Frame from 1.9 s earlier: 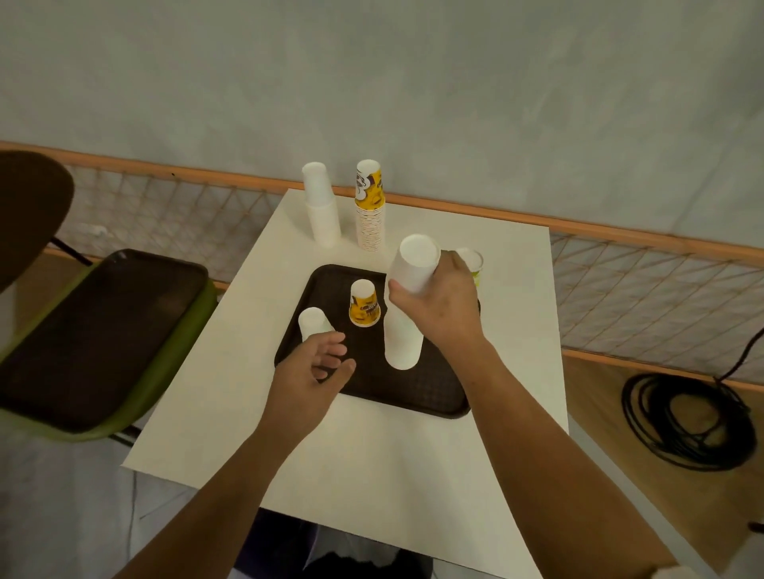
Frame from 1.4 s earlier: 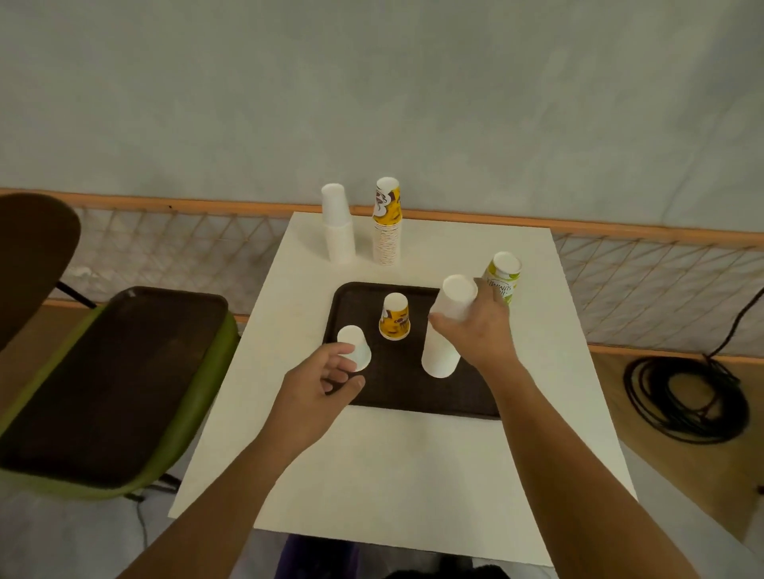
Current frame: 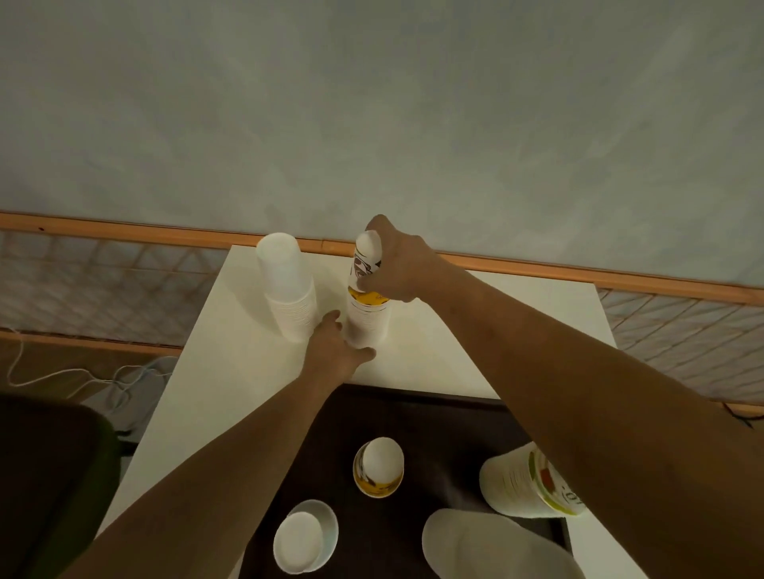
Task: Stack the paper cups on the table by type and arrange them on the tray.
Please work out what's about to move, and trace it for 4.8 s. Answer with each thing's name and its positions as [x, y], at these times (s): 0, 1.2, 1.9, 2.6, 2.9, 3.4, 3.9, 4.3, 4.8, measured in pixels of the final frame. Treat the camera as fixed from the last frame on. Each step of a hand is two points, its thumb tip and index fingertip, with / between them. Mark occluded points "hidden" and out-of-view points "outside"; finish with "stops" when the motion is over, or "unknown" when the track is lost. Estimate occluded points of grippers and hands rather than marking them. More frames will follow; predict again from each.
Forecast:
stack of yellow printed paper cups: [368, 293] [271, 360] [231, 526] [241, 468] [232, 436] [220, 417] [235, 416] [237, 427] [223, 516]
left hand: [377, 351]/[337, 311] [318, 476]/[285, 385] outside/[227, 481] outside/[216, 473] [242, 556]/[216, 452] [236, 527]/[212, 431] [246, 522]/[225, 432] [251, 548]/[231, 442] outside/[235, 494]
right hand: [360, 281]/[369, 236] [178, 352]/[272, 284] [150, 557]/[210, 527] [374, 547]/[424, 498] [348, 517]/[431, 498] [348, 458]/[405, 449] [343, 466]/[398, 445] [335, 502]/[386, 471] [144, 575]/[236, 460]

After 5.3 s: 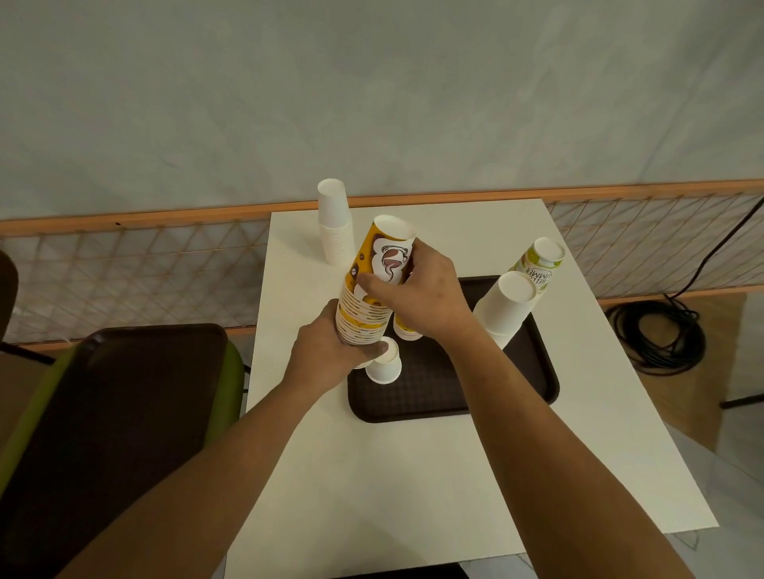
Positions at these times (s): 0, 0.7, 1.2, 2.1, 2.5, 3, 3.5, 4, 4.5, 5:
stack of yellow printed paper cups: [375, 282] [362, 300] [357, 296] [361, 296] [367, 297] [365, 315] [355, 297] [356, 296] [364, 296] [391, 296]
left hand: [387, 343]/[352, 304] [384, 345]/[349, 309] [380, 339]/[348, 306] [386, 337]/[353, 305] [390, 345]/[356, 308] [384, 348]/[352, 316] [380, 331]/[351, 304] [379, 330]/[351, 303] [391, 330]/[360, 303] [421, 336]/[382, 293]
right hand: [360, 275]/[379, 244] [427, 230]/[445, 224] [404, 270]/[440, 254] [391, 305]/[409, 276] [355, 297]/[372, 275] [377, 262]/[393, 253] [416, 242]/[443, 244] [400, 306]/[428, 285] [412, 306]/[437, 278] [377, 297]/[394, 271]

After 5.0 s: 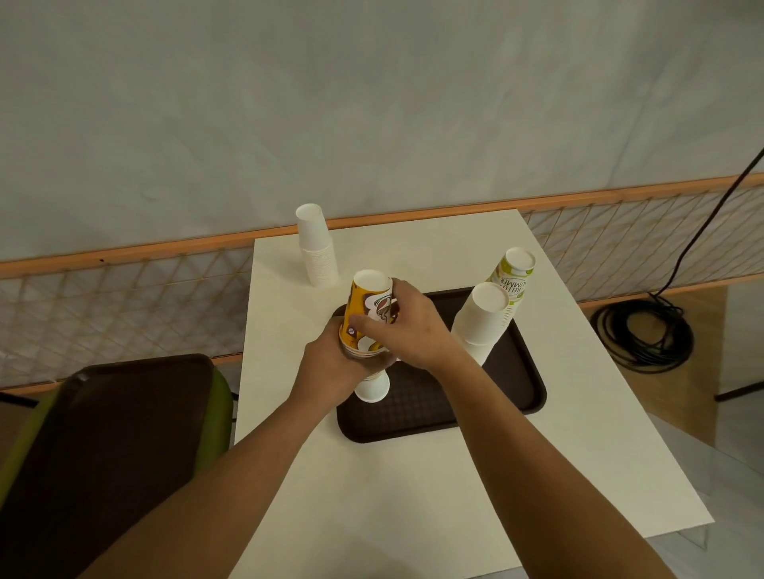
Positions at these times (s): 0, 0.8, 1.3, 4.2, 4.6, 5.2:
stack of yellow printed paper cups: [368, 314] [364, 336] [346, 317] [397, 310] stops
shorter stack of white paper cups: [316, 245] [316, 245] [316, 245] [310, 233] [296, 254] [297, 325]
left hand: [398, 352]/[361, 312] [389, 364]/[357, 329] [375, 350]/[344, 329] unknown
right hand: [353, 316]/[369, 290] [370, 280]/[385, 271] [392, 268]/[423, 257] [296, 232]/[322, 214] [272, 233]/[306, 213] [278, 307]/[305, 286]

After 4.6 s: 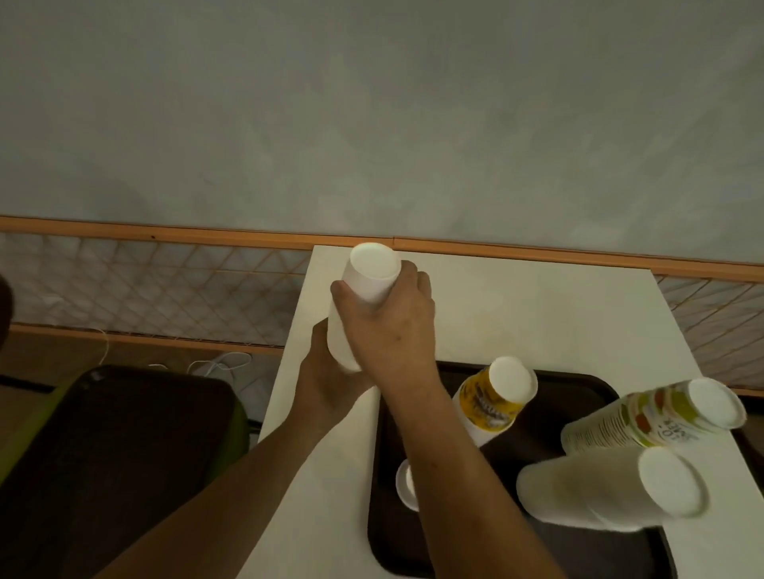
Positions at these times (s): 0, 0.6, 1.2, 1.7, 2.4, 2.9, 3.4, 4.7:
shorter stack of white paper cups: [361, 307] [331, 493] [368, 504] [323, 499] [313, 498] [323, 532] [334, 556] [341, 534]
left hand: [385, 369]/[355, 317] [367, 552]/[327, 458] [377, 559]/[333, 465] [360, 566]/[315, 483] [354, 571]/[313, 478] outside/[327, 473] outside/[322, 496] outside/[332, 493]
right hand: [336, 283]/[387, 258] [320, 464]/[371, 417] [386, 454]/[443, 439] [580, 470]/[556, 456] [400, 508]/[448, 463] [317, 537]/[360, 448] [328, 534]/[384, 454] [444, 491]/[498, 464]

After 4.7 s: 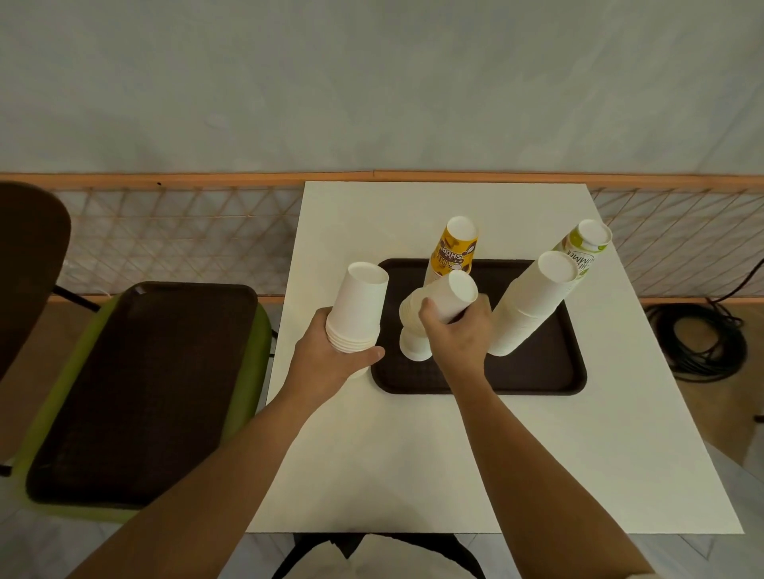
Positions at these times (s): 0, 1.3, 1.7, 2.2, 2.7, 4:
shorter stack of white paper cups: [357, 308] [359, 310] [361, 308] [379, 300] [390, 293] [381, 296]
left hand: [383, 352]/[347, 311] [384, 353]/[347, 310] [387, 353]/[351, 309] [405, 349]/[369, 303] [403, 356]/[369, 314] [408, 342]/[373, 292]
right hand: [421, 301]/[457, 287] [396, 334]/[428, 306] [405, 348]/[434, 309] [384, 300]/[394, 265] [388, 273]/[413, 269] [378, 292]/[395, 274]

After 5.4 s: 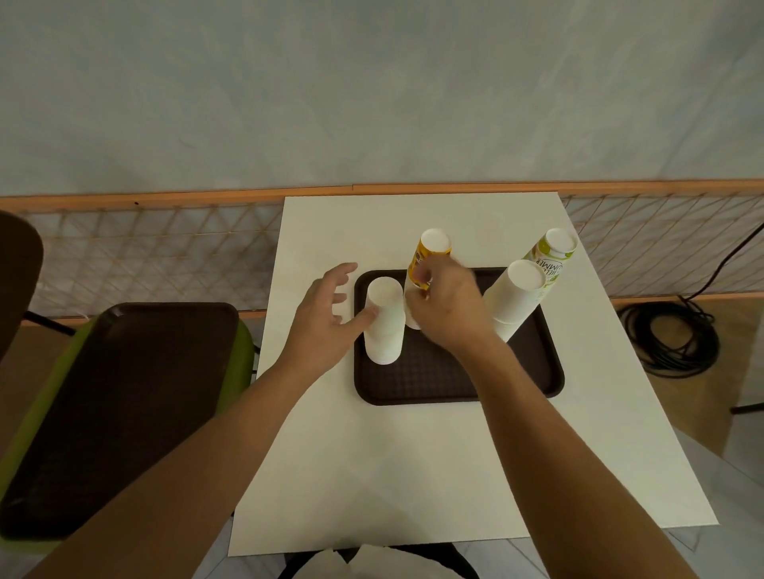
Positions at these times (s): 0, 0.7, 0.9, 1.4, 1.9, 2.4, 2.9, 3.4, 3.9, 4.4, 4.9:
stack of yellow printed paper cups: [425, 270] [433, 292] [441, 304] [438, 306] [436, 309] [453, 301] stops
shorter stack of white paper cups: [384, 320] [386, 319] [386, 314] [385, 313] [385, 313] [392, 303] stops
tall stack of white paper cups: [510, 303] [510, 303] [510, 303] [510, 303] [510, 303] [510, 303] [518, 317] [512, 304] stops
stack of green printed paper cups: [546, 261] [546, 261] [546, 261] [546, 261] [546, 261] [546, 261] [545, 286] [545, 287] [558, 299] [561, 305] [560, 305]
left hand: [377, 308]/[355, 264] [392, 309]/[393, 270] [392, 303]/[393, 265] [392, 302]/[389, 263] [408, 304]/[391, 251] [491, 276]/[498, 219] [519, 303]/[549, 262] [516, 293]/[537, 245] [520, 289]/[535, 238] stops
right hand: [417, 290]/[420, 280] [433, 273]/[433, 253] [438, 281]/[437, 262] [429, 287]/[428, 262] [426, 281]/[432, 236] [582, 240]/[556, 203] [550, 273]/[546, 226] [546, 273]/[544, 234] [558, 288]/[564, 249] [560, 293]/[569, 253] [559, 295]/[570, 255]

